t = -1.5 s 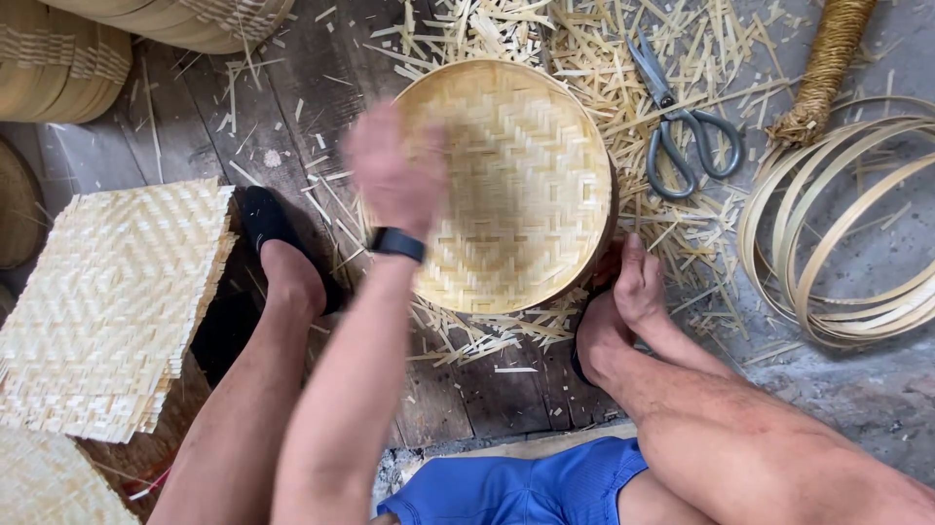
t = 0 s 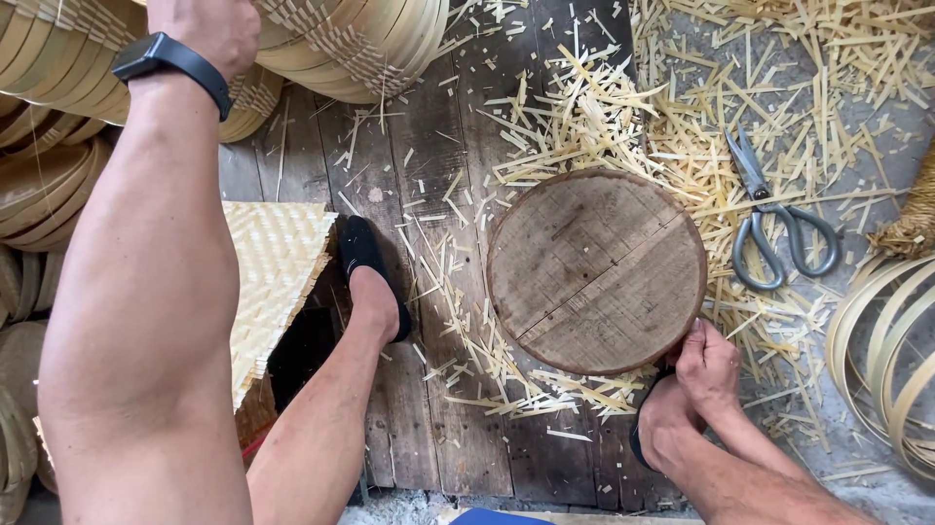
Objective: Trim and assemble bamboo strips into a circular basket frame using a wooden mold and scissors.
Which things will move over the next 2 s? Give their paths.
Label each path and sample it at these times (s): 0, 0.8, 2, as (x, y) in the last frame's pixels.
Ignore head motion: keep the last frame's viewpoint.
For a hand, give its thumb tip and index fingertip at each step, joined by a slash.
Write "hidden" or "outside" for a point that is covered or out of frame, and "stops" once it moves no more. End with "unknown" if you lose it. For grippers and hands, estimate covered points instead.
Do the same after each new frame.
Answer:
square woven bamboo mat: (256, 289) (205, 283) (556, 229)
left hand: (234, 7)/(224, 14) (277, 291)/(254, 280) (472, 257)/(458, 258)
right hand: (693, 316)/(678, 326) (623, 308)/(599, 346) (650, 274)/(698, 230)

